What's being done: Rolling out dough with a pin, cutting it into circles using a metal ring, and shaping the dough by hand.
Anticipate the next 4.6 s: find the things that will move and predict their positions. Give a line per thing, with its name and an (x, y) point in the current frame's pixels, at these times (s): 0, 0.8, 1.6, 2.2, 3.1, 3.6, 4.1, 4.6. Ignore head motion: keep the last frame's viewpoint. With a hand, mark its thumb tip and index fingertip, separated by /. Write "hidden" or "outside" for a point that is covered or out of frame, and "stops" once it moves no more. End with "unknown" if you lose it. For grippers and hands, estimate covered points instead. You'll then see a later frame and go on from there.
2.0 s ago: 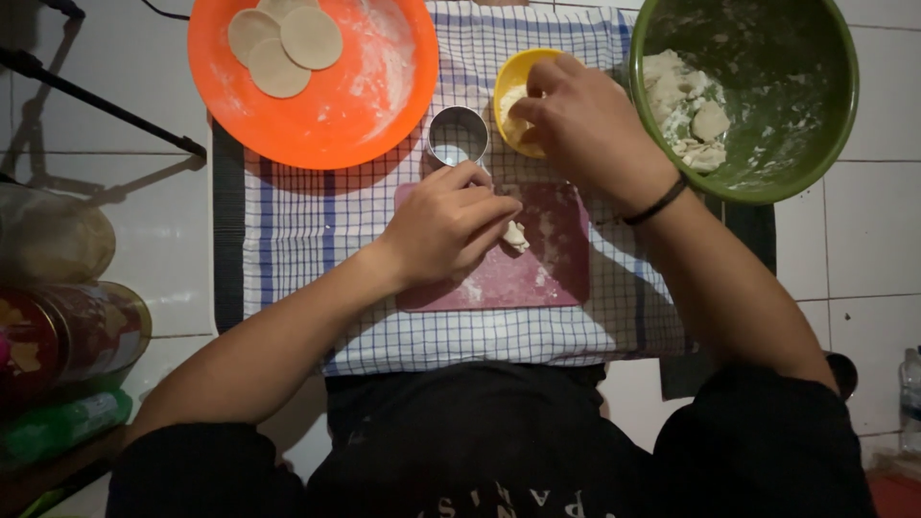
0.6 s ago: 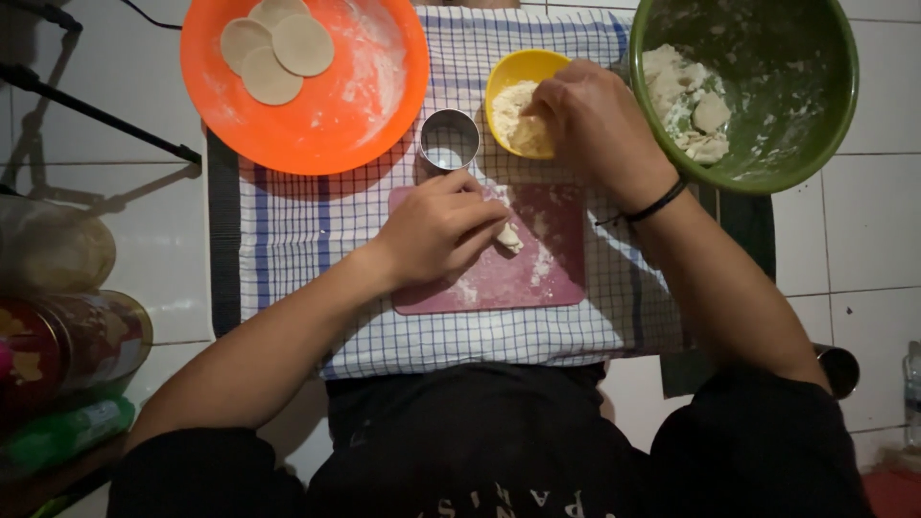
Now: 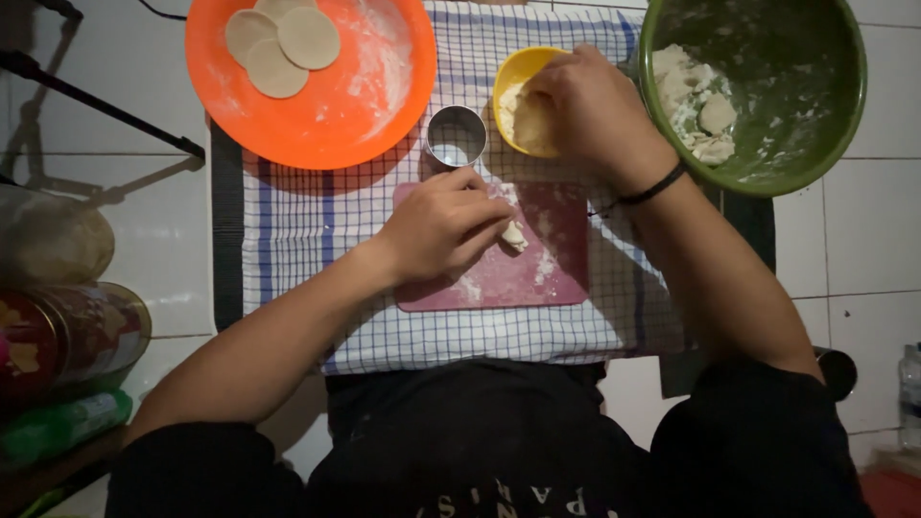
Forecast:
right hand: (545, 116)/(535, 103) (537, 117)/(545, 102) (526, 131)/(530, 111) (535, 124)/(528, 96) (525, 136)/(523, 114) (531, 126)/(531, 101) stops

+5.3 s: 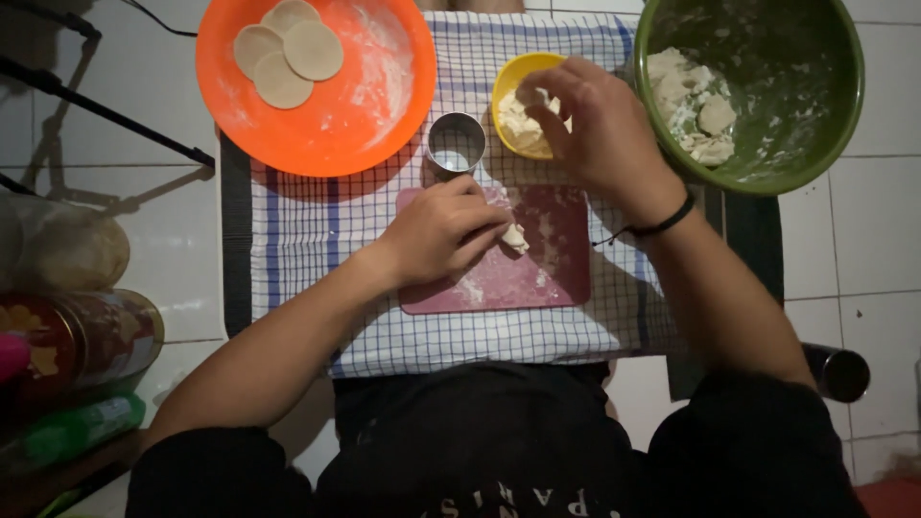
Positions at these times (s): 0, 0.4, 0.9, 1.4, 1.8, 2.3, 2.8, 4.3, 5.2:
flour-coated dough lump: (540, 101) (537, 113) (552, 154) (533, 112) (525, 206) (535, 202) stops
small smooth dough piece: (514, 237) (513, 231) (513, 233) (521, 234) (514, 245) (505, 257) (503, 254) (502, 254) (517, 220)
left hand: (498, 231)/(506, 224) (497, 219)/(506, 210) (515, 244)/(514, 226) (527, 234)/(518, 226) (516, 253)/(503, 243) (506, 263)/(492, 250) (503, 257)/(494, 249) (502, 264)/(500, 248) (521, 221)/(524, 213)
right hand: (534, 108)/(531, 97) (538, 131)/(533, 106) (548, 171)/(556, 147) (533, 123)/(541, 111) (538, 218)/(538, 204) (541, 218)/(541, 215) (547, 196)/(543, 198) (729, 104)/(725, 93) (516, 228)/(511, 220)

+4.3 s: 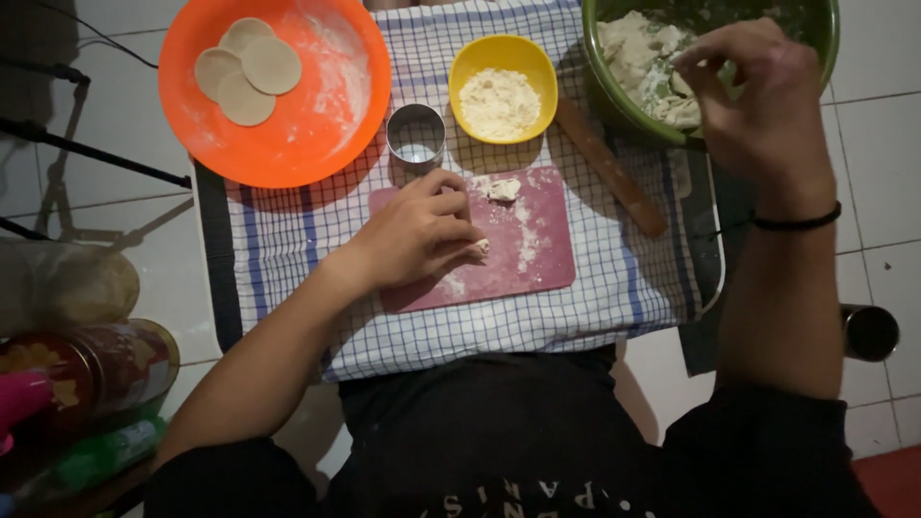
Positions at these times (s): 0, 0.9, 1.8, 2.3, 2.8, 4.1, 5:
small smooth dough piece: (479, 248) (487, 213) (496, 200) (494, 205) (495, 226) (485, 228) (493, 220)
left hand: (480, 257)/(476, 242) (490, 213)/(492, 205) (493, 203)/(494, 184) (489, 209)/(490, 199) (489, 233)/(486, 230) (483, 231)/(488, 219) (492, 213)/(485, 213)
right hand: (692, 71)/(685, 61) (488, 221)/(482, 213) (487, 208)/(485, 213) (485, 211)/(478, 223) (487, 235)/(492, 250) (476, 234)/(480, 243) (475, 229)/(480, 229)

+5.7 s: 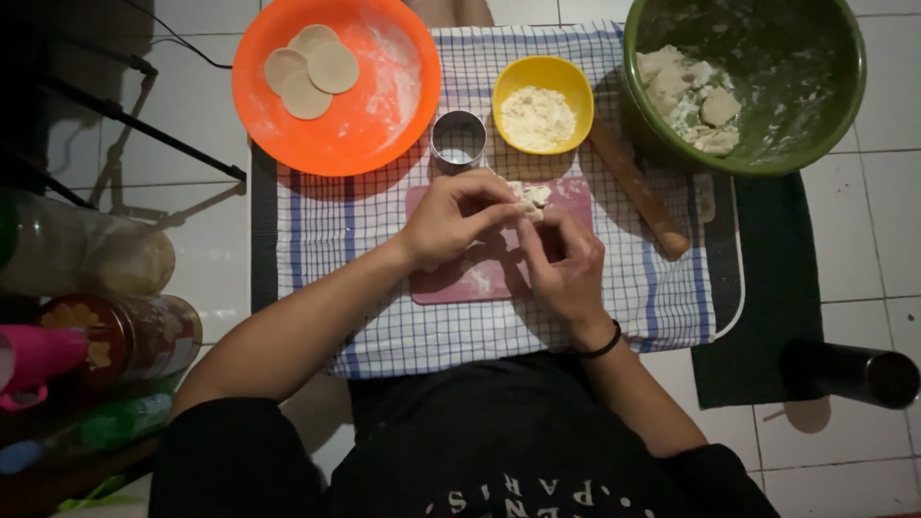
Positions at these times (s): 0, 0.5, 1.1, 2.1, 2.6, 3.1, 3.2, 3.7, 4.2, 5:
small smooth dough piece: (531, 213) (540, 216) (534, 218) (523, 229) (518, 226) (527, 216) (526, 219) (530, 226) (528, 232) (536, 230)
left hand: (520, 215)/(520, 211) (532, 220)/(539, 206) (530, 222)/(536, 213) (531, 227)/(538, 216) (522, 227)/(524, 224) (524, 217)/(528, 202) (527, 222)/(533, 197) (527, 223)/(526, 217) stops
right hand: (516, 220)/(522, 227) (520, 227)/(524, 249) (519, 227)/(527, 251) (516, 235)/(518, 245) (514, 240)/(515, 247) (517, 229)/(519, 235) (516, 233)/(520, 236) (518, 233)/(517, 232) (519, 236)/(516, 237) (516, 230)/(521, 246)

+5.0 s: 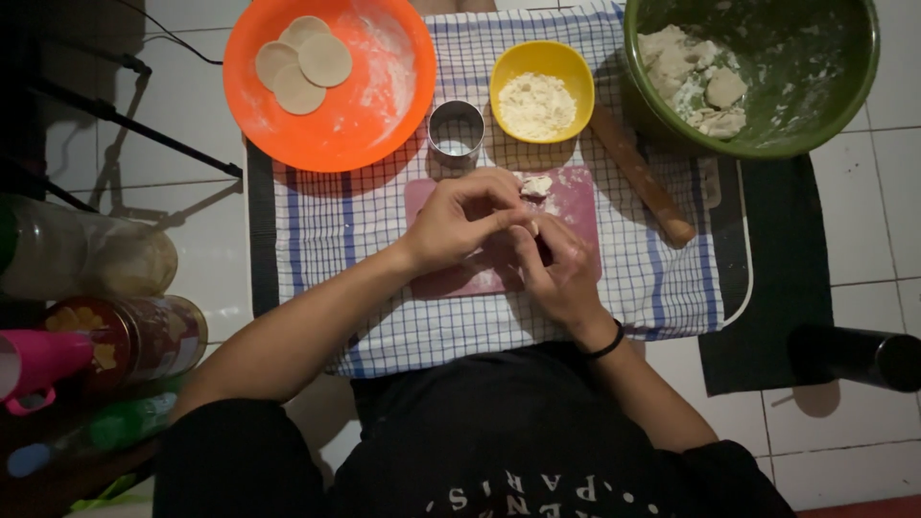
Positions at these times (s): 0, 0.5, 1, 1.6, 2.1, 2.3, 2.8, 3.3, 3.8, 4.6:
left hand: (527, 222)/(524, 216) (526, 236)/(529, 229) (523, 223)/(524, 221) (527, 230)/(536, 221) (516, 224)/(520, 219) (517, 222)/(514, 219) (517, 195)/(522, 195) (529, 230)/(530, 221) (524, 219)/(527, 212) (515, 232)/(525, 227)
right hand: (511, 224)/(516, 240) (516, 238)/(520, 253) (494, 240)/(511, 249) (510, 235)/(529, 257) (510, 241)/(512, 239) (507, 239)/(508, 238) (520, 223)/(517, 231) (515, 230)/(517, 242) (516, 228)/(518, 236) (508, 235)/(513, 252)

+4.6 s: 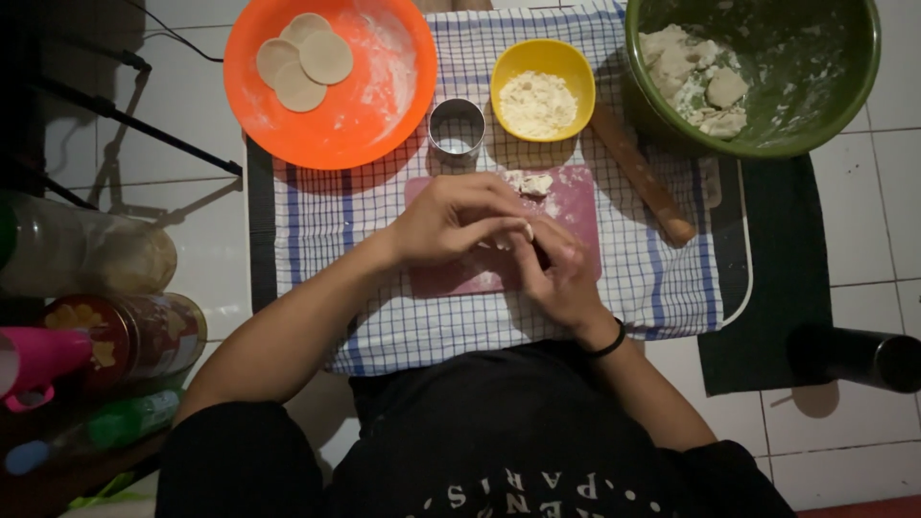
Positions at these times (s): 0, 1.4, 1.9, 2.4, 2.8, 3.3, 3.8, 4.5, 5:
small smooth dough piece: (525, 232) (517, 235) (516, 215) (520, 204) (520, 217) (512, 226) (527, 212) (519, 225) (504, 218)
left hand: (515, 227)/(525, 222) (519, 227)/(519, 224) (523, 203)/(522, 196) (520, 194)/(527, 178) (525, 215)/(530, 200) (520, 218)/(519, 215) (522, 206)/(525, 195) (510, 225)/(523, 215) (507, 209)/(509, 210)
right hand: (508, 230)/(513, 248) (513, 230)/(507, 245) (501, 231)/(515, 214) (517, 217)/(515, 215) (520, 217)/(515, 221) (516, 225)/(513, 226) (518, 219)/(516, 222) (510, 231)/(513, 229) (506, 231)/(511, 228)

